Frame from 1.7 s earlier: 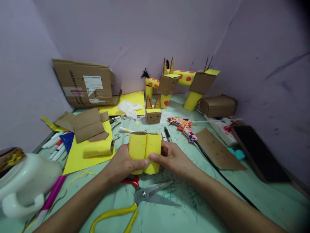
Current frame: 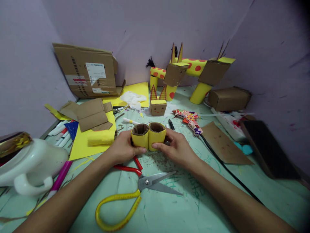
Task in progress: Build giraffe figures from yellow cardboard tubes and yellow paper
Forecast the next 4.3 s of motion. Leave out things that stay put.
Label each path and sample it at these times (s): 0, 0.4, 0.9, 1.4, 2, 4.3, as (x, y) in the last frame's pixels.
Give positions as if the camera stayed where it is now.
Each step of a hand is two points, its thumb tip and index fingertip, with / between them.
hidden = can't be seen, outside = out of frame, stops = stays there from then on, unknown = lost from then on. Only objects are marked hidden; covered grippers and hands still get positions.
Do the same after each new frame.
yellow cardboard tube: (157, 136) (157, 137) (160, 144) (160, 144) (159, 145) (181, 136)
yellow cardboard tube: (140, 137) (140, 138) (143, 146) (143, 145) (143, 145) (148, 109)
scissors with red and yellow handles: (146, 182) (146, 182) (146, 182) (146, 182) (146, 182) (139, 151)
left hand: (147, 151)/(146, 141) (148, 152)/(149, 141) (152, 156)/(154, 142) (152, 156)/(154, 143) (153, 157)/(155, 144) (120, 160)/(140, 145)
right hand: (152, 144)/(151, 135) (152, 143)/(151, 133) (156, 146)/(152, 143) (156, 145)/(151, 141) (155, 146)/(150, 140) (188, 147)/(170, 136)

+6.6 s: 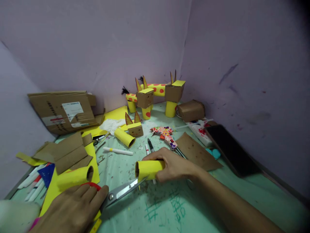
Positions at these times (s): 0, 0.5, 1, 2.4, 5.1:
yellow cardboard tube: (150, 170) (152, 154) (154, 150) (150, 153) (153, 150)
scissors with red and yellow handles: hidden hidden (111, 162) (128, 170) hidden
right hand: (153, 182)/(142, 173) (156, 164)/(145, 156) (153, 154)/(148, 144) (149, 160)/(141, 146) (153, 159)/(148, 147)

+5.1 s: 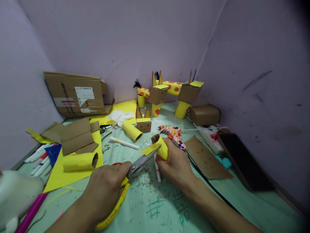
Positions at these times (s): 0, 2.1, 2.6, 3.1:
yellow cardboard tube: (161, 148) (159, 154) (161, 152) (162, 156)
right hand: (160, 157)/(156, 144) (154, 171)/(152, 163) (155, 165)/(154, 160) (151, 172)/(154, 163)

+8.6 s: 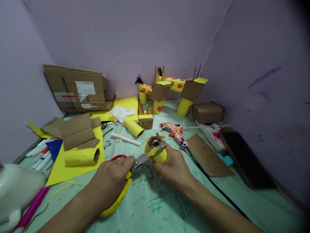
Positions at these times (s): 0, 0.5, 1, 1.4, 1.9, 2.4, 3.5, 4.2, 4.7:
yellow cardboard tube: (159, 153) (160, 151) (159, 151) (162, 146) (164, 145) (150, 155) (147, 159) (148, 159) (148, 156)
scissors with red and yellow handles: (137, 162) (122, 151) (118, 144) (122, 147) (124, 150) (120, 148) (121, 155) (123, 154) (113, 152)
curled yellow cardboard strip: (148, 146) (131, 155) stops
left hand: (122, 170)/(132, 168) (124, 157)/(125, 157) (115, 153)/(119, 151) (113, 158)/(119, 154) (113, 161)/(119, 156) (111, 158)/(115, 157) (116, 168)/(117, 163) (117, 168)/(115, 164) (111, 165)/(107, 164)
right hand: (157, 162)/(154, 154) (151, 163)/(154, 154) (160, 147)/(152, 141) (167, 140)/(159, 134) (169, 134)/(159, 132) (151, 165)/(148, 144) (146, 168)/(143, 152) (146, 171)/(144, 154) (144, 168)/(145, 151)

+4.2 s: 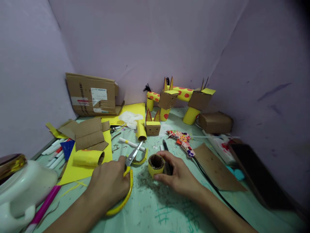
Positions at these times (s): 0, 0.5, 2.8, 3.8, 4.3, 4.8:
scissors with red and yellow handles: (131, 159) (122, 156) stops
yellow tube with red spots: (89, 159) (89, 159) (98, 144) (97, 137) (82, 168) (82, 168)
left hand: (125, 172)/(123, 168) (119, 168)/(115, 167) (103, 151)/(106, 139) (107, 133)/(86, 117) (144, 130)/(138, 125) (137, 137)/(136, 125)
right hand: (154, 177)/(153, 160) (152, 174)/(153, 157) (154, 169)/(154, 151) (153, 170)/(153, 153) (153, 169)/(155, 153) (153, 170)/(154, 155)

